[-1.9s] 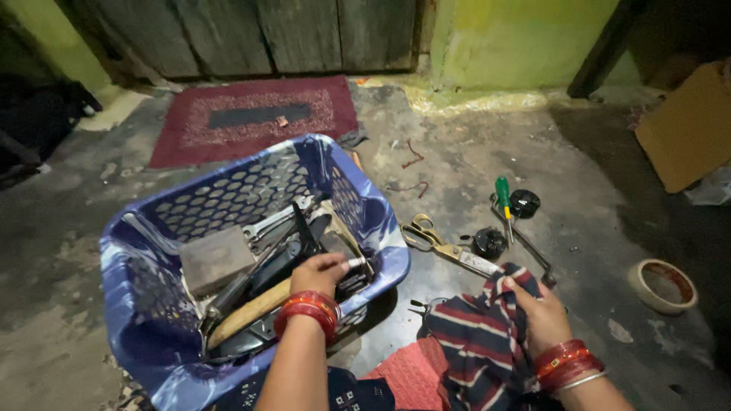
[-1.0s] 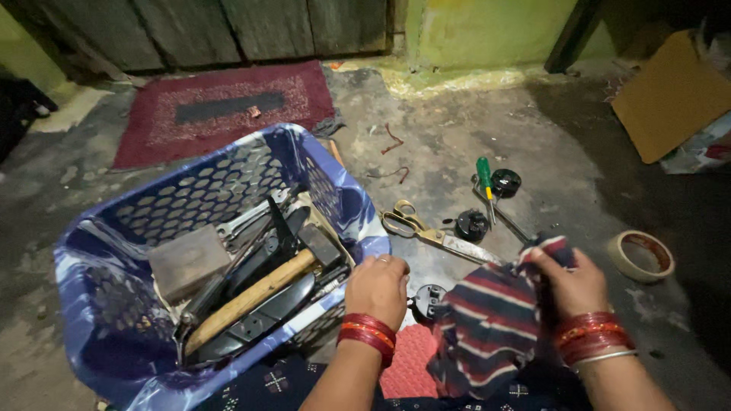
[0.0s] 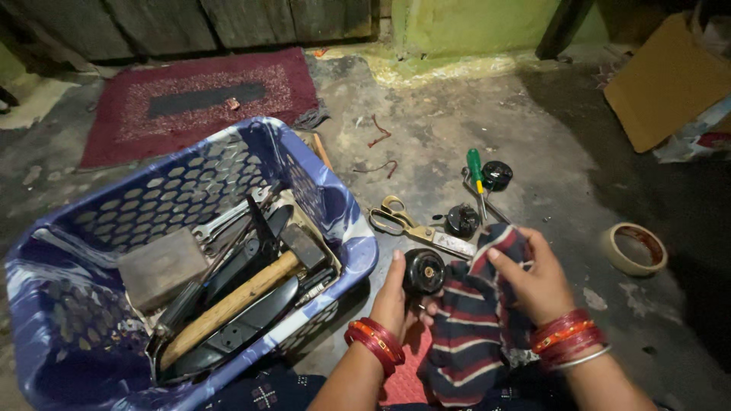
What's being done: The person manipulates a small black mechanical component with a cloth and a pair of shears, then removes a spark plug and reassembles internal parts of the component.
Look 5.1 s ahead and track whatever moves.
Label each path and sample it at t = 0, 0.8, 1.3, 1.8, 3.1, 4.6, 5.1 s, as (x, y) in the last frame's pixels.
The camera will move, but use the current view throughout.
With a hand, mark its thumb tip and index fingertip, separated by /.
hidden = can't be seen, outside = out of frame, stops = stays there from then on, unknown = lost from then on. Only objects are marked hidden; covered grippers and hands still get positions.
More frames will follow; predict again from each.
striped cloth: (477, 317) (465, 339) stops
black metal dome cap: (426, 272) (444, 280) (449, 280) (447, 289) (441, 281) (431, 285) (438, 281)
round black base with inner mechanism: (418, 281) (433, 283) (439, 290) (436, 292) (429, 284) (420, 289) (426, 285)
left hand: (395, 254)/(435, 275) (422, 267)/(433, 277) (435, 272)/(437, 282) (428, 269)/(430, 285) (425, 269)/(422, 284) (417, 269)/(413, 283) (421, 268)/(420, 275)
right hand: (492, 255)/(504, 233) (437, 315)/(444, 256) (449, 295)/(447, 264) (439, 306)/(444, 263) (459, 272)/(449, 263) (472, 257)/(464, 250) (453, 291)/(452, 272)

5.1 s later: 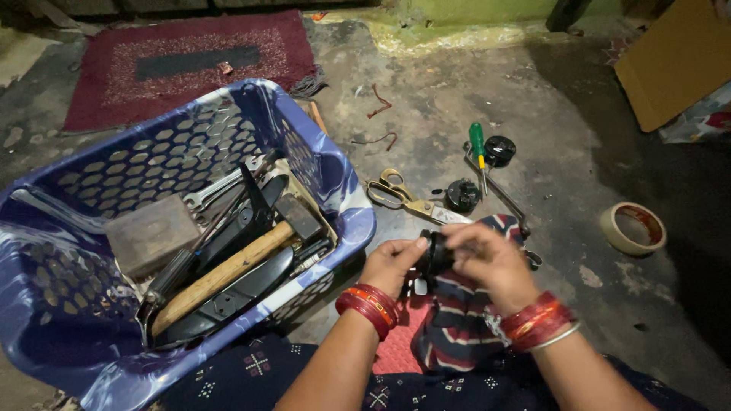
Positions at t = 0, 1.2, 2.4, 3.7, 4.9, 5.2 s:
black metal dome cap: (440, 253) (441, 258) hidden hidden (409, 290) (409, 290)
round black base with inner mechanism: (427, 257) (431, 257) (428, 250) (424, 244) (413, 250) (403, 250)
left hand: (422, 240)/(421, 248) (430, 244)/(427, 249) (408, 231)/(430, 237) (403, 224)/(424, 231) (390, 228)/(412, 236) (386, 229)/(407, 237)
right hand: (456, 263)/(455, 245) (452, 251)/(446, 255) (431, 264)/(449, 268) (427, 265)/(455, 235) (464, 258)/(472, 234) (436, 278)/(434, 253)

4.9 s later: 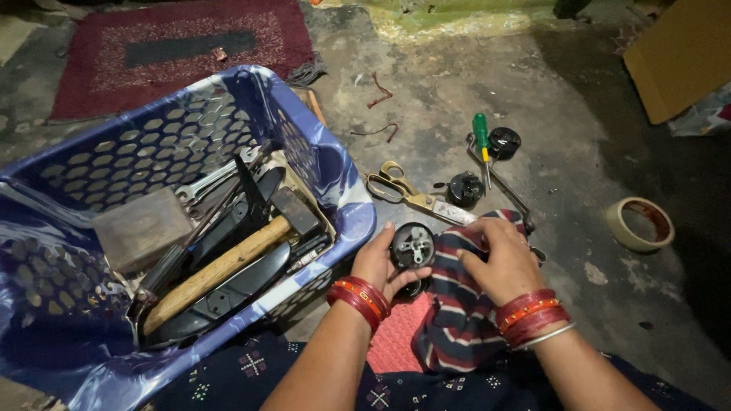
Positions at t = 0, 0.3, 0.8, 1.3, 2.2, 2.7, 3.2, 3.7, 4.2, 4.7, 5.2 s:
striped cloth: (463, 299) (468, 304) (482, 288) (486, 289) (523, 284) (475, 284) (469, 303) (486, 273) stops
black metal dome cap: (409, 289) (409, 289) (418, 285) (424, 277) (405, 272) (377, 262) (413, 254) (404, 258) (408, 257) (447, 275) (298, 222)
round black base with inner mechanism: (412, 247) (403, 246) (393, 255) (390, 266) hidden hidden hidden hidden (377, 260) stops
left hand: (389, 224)/(411, 232) (385, 224)/(407, 233) (374, 238)/(386, 244) (379, 246)/(376, 255) (373, 247)/(411, 258) (338, 228)/(395, 234) (384, 217)/(430, 231) (382, 218)/(413, 238) (397, 225)/(410, 242) (471, 287)/(445, 253) (259, 188)/(297, 201)
right hand: (465, 255)/(474, 230) (437, 276)/(435, 250) (439, 303)/(428, 287) (446, 292)/(443, 280) (433, 311)/(434, 293) (512, 253)/(527, 223) (474, 249)/(466, 234) (421, 273)/(421, 257) (414, 279)/(418, 267) (442, 271)/(427, 266) (418, 275)/(405, 268)

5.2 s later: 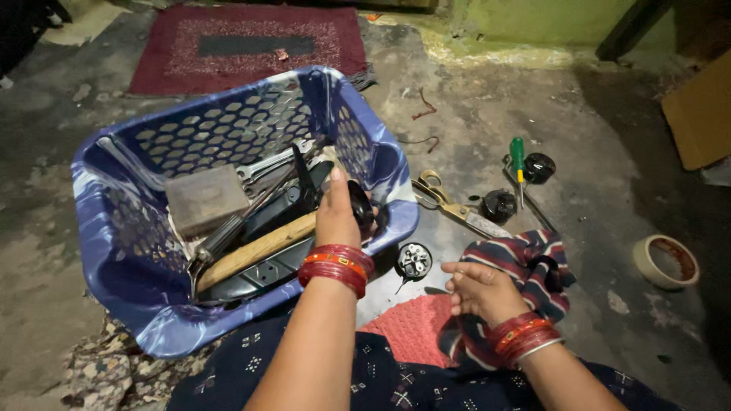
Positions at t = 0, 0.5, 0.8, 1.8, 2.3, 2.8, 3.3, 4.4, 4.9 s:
striped cloth: (514, 285) (514, 285) (514, 285) (498, 302) (494, 283) (478, 283) (485, 305) (500, 287) (508, 317)
black metal dome cap: (359, 208) (365, 203) (366, 200) (423, 244) (450, 260) (456, 258) (464, 255) (454, 277) (479, 293)
left hand: (332, 171)/(359, 189) (337, 168)/(365, 194) (338, 163)/(365, 193) (393, 205)/(434, 222) (437, 227)/(464, 252) (434, 224)/(469, 250) (445, 233)/(466, 244) (451, 238)/(466, 246) (475, 264)/(507, 281)
right hand: (456, 276)/(442, 269) (436, 261)/(437, 252) (419, 259)/(410, 247) (536, 268)/(535, 262) (482, 320)/(456, 276) (467, 310)/(449, 266) (478, 311)/(479, 263) (499, 286)/(500, 257) (545, 235)/(534, 227)

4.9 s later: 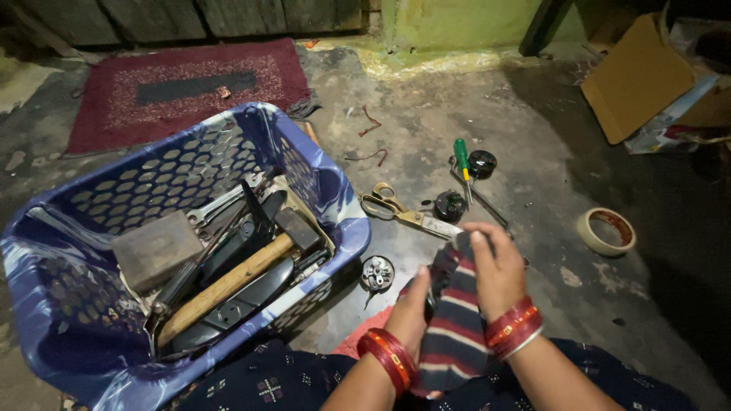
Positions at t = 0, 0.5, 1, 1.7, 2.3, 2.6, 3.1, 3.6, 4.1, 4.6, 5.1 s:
striped cloth: (457, 317) (448, 332) (447, 309) (451, 303) (447, 320) (451, 315) (449, 313) (450, 312) (445, 321) stops
black metal dome cap: (432, 297) (434, 296) (422, 289) (406, 279) (378, 315) (358, 311) stops
round black base with inner mechanism: (377, 273) (377, 273) (377, 273) (377, 273) (377, 273) (377, 273) (377, 260) (389, 269) (407, 256) stops
small metal nuts: (377, 273) (377, 273) (377, 273) (377, 273) (377, 273) (377, 273) (383, 271) (388, 270) (407, 255) (411, 257) hidden
left hand: (421, 270)/(456, 281) (422, 269)/(443, 268) (401, 252)/(441, 252) (385, 248)/(420, 248) (379, 294)/(363, 299) (373, 284)/(346, 268) (366, 276)/(354, 275) (386, 290)/(365, 261) (413, 280)/(400, 251) (416, 287)/(406, 259) (413, 308)/(410, 302)
right hand: (475, 232)/(466, 226) (442, 248)/(436, 249) (416, 264)/(412, 246) (417, 272)/(408, 242) (455, 250)/(462, 240) (433, 279)/(436, 257) (428, 280)/(432, 257) (423, 295)/(425, 273) (430, 251)/(422, 248) (419, 261)/(419, 244) (410, 273)/(422, 237)

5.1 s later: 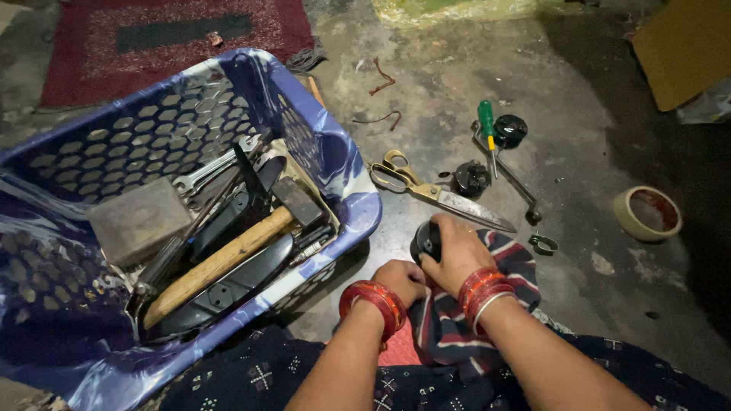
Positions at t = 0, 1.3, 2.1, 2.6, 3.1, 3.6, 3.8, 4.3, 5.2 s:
striped cloth: (471, 314) (471, 314) (471, 314) (450, 298) (450, 317) (466, 298) (474, 299) (455, 298) (445, 331)
round black base with inner mechanism: (427, 242) (454, 232) (413, 255) (402, 262) (428, 283) (406, 262) (414, 263) (416, 270) (435, 289)
left hand: (424, 294)/(421, 286) (431, 308)/(435, 296) (396, 235)/(408, 234) (385, 234)/(404, 231) (414, 249)/(443, 244) (379, 243)/(393, 230) (387, 240)/(404, 227) (387, 247)/(402, 236) (430, 254)/(454, 266)
right hand: (424, 258)/(438, 218) (444, 249)/(463, 216) (448, 250)/(451, 229) (451, 276)/(448, 255) (439, 267)/(448, 266) (510, 259)/(504, 248) (485, 268)/(492, 238) (443, 307)/(442, 294) (451, 261)/(453, 248)

